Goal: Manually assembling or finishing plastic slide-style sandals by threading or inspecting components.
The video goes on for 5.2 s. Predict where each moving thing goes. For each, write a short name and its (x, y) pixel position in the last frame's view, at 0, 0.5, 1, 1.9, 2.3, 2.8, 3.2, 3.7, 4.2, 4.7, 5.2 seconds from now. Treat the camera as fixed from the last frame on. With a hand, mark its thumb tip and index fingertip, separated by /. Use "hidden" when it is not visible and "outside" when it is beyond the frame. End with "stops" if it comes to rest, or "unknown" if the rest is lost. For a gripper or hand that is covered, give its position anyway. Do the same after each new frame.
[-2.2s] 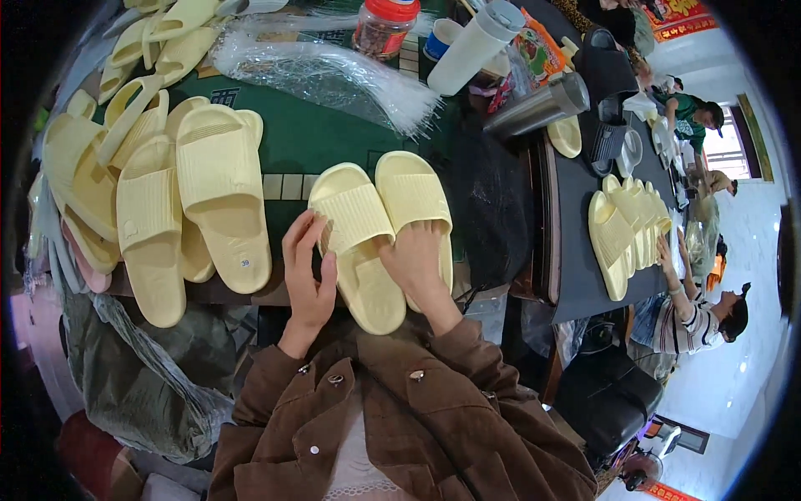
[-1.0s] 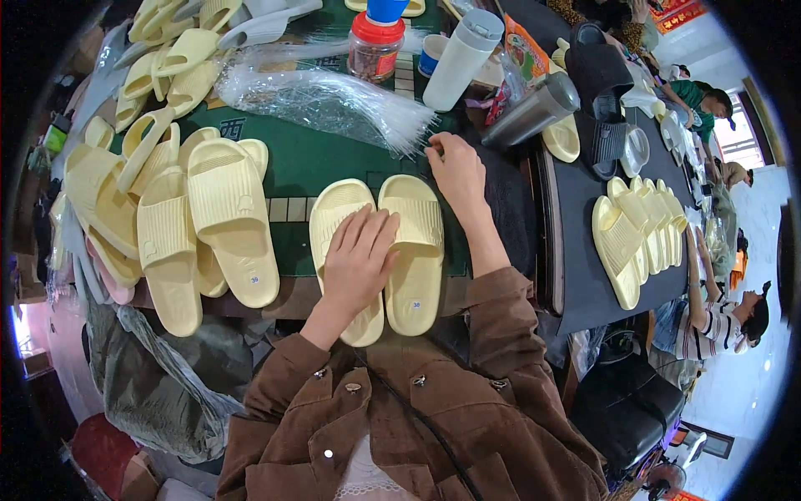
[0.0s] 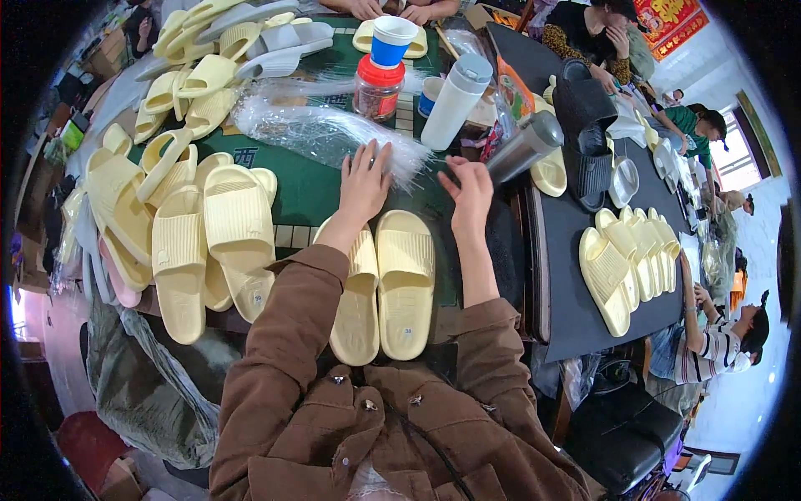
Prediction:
thin clear plastic tie: (437, 160) (486, 179) (515, 206) (534, 314) (520, 314) (478, 330) (444, 288) (446, 308) (451, 306) (422, 365) (390, 376)
left hand: (386, 175)/(387, 144) (386, 173)/(385, 144) (385, 171)/(377, 140) (367, 163)/(376, 134) (485, 329)/(487, 320) (370, 344)/(384, 338) (343, 324)/(350, 314) (348, 336)/(358, 319) (346, 346)/(358, 326) (343, 358)/(355, 342) (347, 339)/(357, 311)
right hand: (460, 165)/(459, 170) (579, 203)/(568, 206) (612, 235)/(598, 243) (634, 317)/(628, 312) (587, 296)/(588, 289) (588, 294)/(589, 283) (508, 295)/(538, 263) (460, 313)/(452, 298) (484, 297)/(480, 285) (477, 313)/(471, 301) (416, 343)/(403, 327)

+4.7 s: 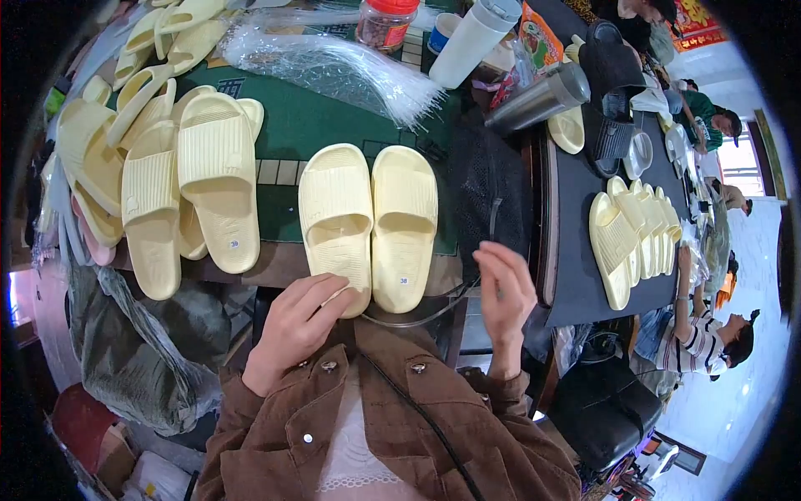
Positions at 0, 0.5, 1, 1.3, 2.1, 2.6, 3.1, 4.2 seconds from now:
thin clear plastic tie: (423, 322) (385, 332) (401, 213) (403, 149) (401, 137) (400, 144) (393, 137) (368, 144)
left hand: (334, 310)/(349, 293) (338, 288)/(352, 256) (388, 259)/(356, 212) (393, 247)/(361, 222) (388, 235)/(364, 231) (399, 253)/(366, 226) (392, 231)/(368, 227) (394, 231)/(372, 225)
right hand: (485, 269)/(482, 255) (415, 295)/(402, 277) (403, 247)/(396, 223) (396, 247)/(390, 226) (399, 238)/(393, 220) (400, 245)/(392, 219) (401, 240)/(394, 222) (366, 135)/(366, 131)

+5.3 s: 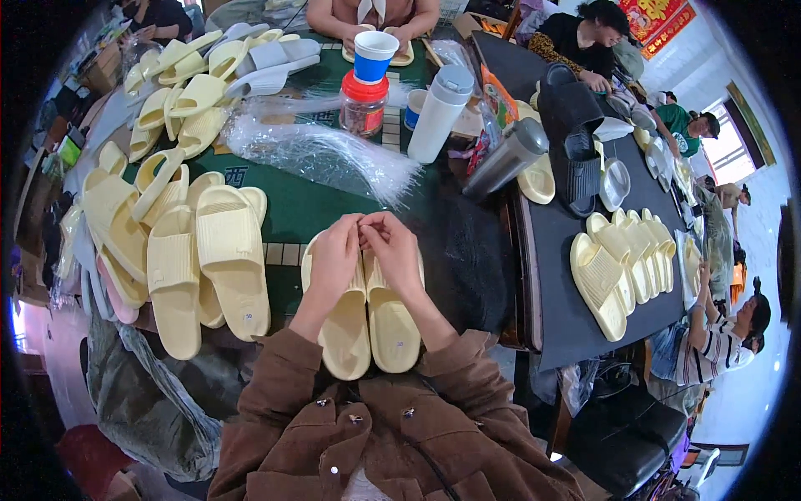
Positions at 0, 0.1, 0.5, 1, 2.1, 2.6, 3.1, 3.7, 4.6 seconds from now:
thin clear plastic tie: (360, 222) (360, 224) (364, 225) (365, 229) (364, 230) (360, 233) (350, 234) (347, 232) (349, 228)
left hand: (355, 226)/(361, 215) (357, 228)/(361, 218) (360, 233)/(362, 228) (354, 228)/(356, 225) (356, 233)/(356, 231) (356, 236)/(355, 237) (352, 237)/(353, 231) (347, 234)/(348, 229) (359, 309)/(353, 270)

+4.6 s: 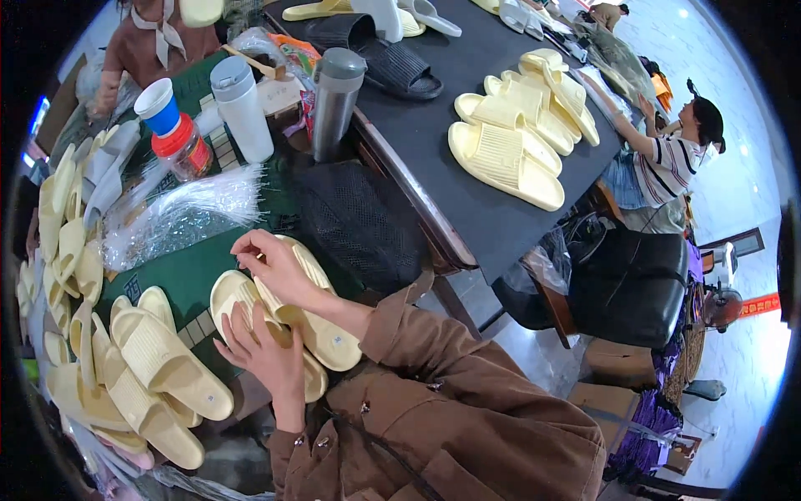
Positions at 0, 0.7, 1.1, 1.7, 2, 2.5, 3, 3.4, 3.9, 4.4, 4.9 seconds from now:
pale yellow slide sandal (left foot): (503, 164) (503, 164) (503, 164) (503, 164) (504, 162) (503, 162) (482, 178) (468, 203) stops
pale yellow slide sandal (right foot): (506, 128) (506, 128) (506, 128) (506, 128) (506, 125) (507, 124) (496, 133) (498, 156) (494, 153) stops
left hand: (289, 329)/(256, 303) (288, 323)/(257, 304) (287, 323)/(257, 304) (286, 324)/(257, 304) (287, 323)/(258, 304) (288, 324)/(260, 303) (289, 323)/(259, 303) (290, 324)/(260, 304) (299, 369)/(287, 349) (332, 337)/(304, 303) (329, 323)/(301, 306)
right hand: (242, 258)/(238, 253) (264, 293)/(250, 280) (402, 244)/(390, 232) (541, 162)/(551, 150) (525, 164)/(537, 149) (520, 153)/(522, 139) (516, 164)/(518, 162) (500, 189)/(508, 183) (510, 178)/(516, 166) (508, 176)/(511, 162) (507, 176)/(512, 160)

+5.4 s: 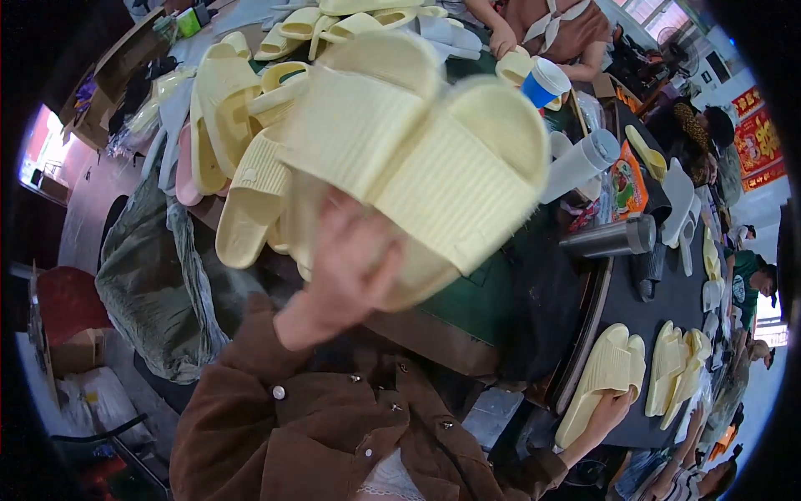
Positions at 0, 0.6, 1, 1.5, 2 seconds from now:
pale yellow slide sandal (left foot): (350, 150) (211, 91) (224, 105) stops
pale yellow slide sandal (right foot): (451, 200) (272, 109) (289, 117) (297, 123) (297, 123)
pale yellow slide sandal (left foot): (598, 380) (596, 381) (595, 382) (596, 384) (581, 377)
pale yellow slide sandal (right foot): (636, 364) (634, 371) (632, 371) (632, 378) (621, 385)
left hand: (391, 240)/(394, 216) (248, 107)/(247, 91) (250, 127)/(259, 102) (252, 166)/(256, 135) (278, 181)/(257, 147)
right hand: (617, 387)/(625, 383) (613, 390)/(626, 383) (614, 389)/(628, 384) (612, 394)/(622, 389) (597, 388)/(610, 385)

